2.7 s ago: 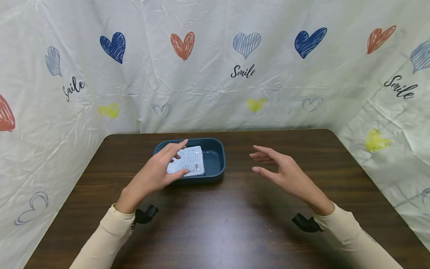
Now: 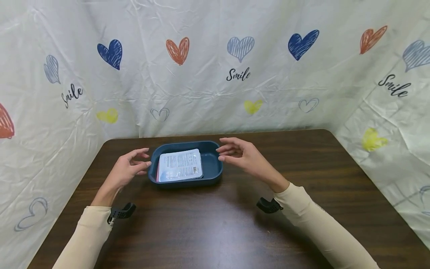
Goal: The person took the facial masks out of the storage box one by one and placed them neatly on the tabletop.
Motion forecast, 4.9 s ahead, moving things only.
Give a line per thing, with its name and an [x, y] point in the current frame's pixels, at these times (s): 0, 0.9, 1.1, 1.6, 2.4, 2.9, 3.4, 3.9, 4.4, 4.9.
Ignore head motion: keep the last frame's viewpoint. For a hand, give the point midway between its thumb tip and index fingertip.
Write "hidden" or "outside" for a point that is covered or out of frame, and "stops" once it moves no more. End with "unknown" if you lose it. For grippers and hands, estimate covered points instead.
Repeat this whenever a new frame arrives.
light blue facial mask packet with text: [180, 165] [180, 165] [180, 165] [180, 165] [180, 165] [179, 166] [178, 165] [178, 165] [179, 163] [186, 158]
right hand: [225, 150] [209, 147] [207, 147] [201, 148] [194, 153] [198, 152] [199, 151] [194, 159] [195, 157] [202, 149]

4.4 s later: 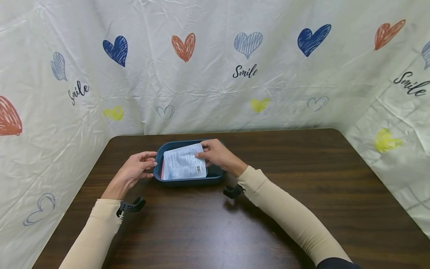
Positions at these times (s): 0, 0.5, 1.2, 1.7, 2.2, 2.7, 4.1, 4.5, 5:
light blue facial mask packet with text: [184, 162] [190, 157] [212, 149] [224, 147] [237, 145] [250, 148] [250, 162] [250, 163] [247, 166]
right hand: [200, 155] [207, 148] [229, 139] [242, 136] [257, 135] [270, 139] [269, 153] [270, 152] [276, 150]

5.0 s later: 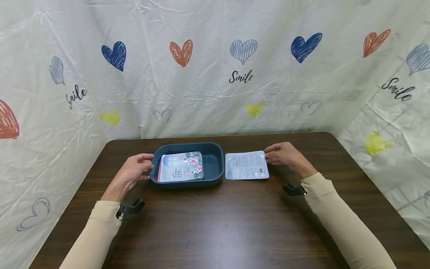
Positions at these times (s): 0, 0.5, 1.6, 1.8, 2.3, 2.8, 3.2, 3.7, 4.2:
right hand: [271, 153] [266, 147] [244, 142] [240, 142] [232, 141] [224, 143] [218, 143] [212, 146] [204, 149]

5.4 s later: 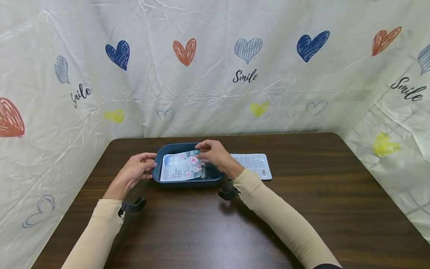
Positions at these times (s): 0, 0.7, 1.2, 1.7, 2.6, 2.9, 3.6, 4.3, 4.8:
blue floral facial mask packet: [183, 166] [182, 165] [184, 164] [191, 158] [220, 151] [230, 150] [256, 151] [279, 155] [290, 159]
right hand: [201, 153] [197, 161] [199, 158] [207, 151] [239, 144] [250, 143] [275, 145] [299, 150] [311, 153]

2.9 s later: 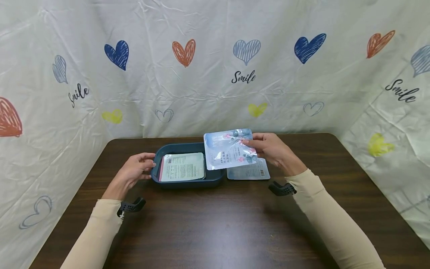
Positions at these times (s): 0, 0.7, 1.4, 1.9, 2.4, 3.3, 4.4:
blue floral facial mask packet: [230, 149] [254, 151] [277, 155] [288, 159] [293, 163] [292, 166] [294, 166]
right hand: [248, 143] [273, 145] [297, 150] [308, 153] [314, 157] [313, 157] [283, 143]

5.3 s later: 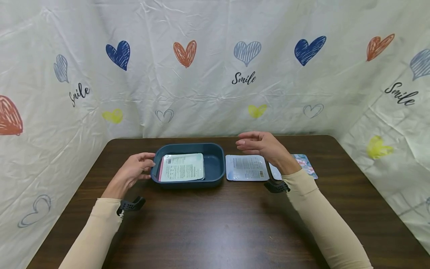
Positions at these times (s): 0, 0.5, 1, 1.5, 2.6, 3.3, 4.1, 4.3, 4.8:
pale green facial mask packet: [182, 167] [182, 167] [182, 167] [182, 167] [183, 168] [180, 167] [180, 165] [181, 164] [189, 159]
right hand: [246, 140] [231, 143] [218, 143] [210, 145] [198, 153] [200, 152] [195, 157] [197, 156] [208, 151]

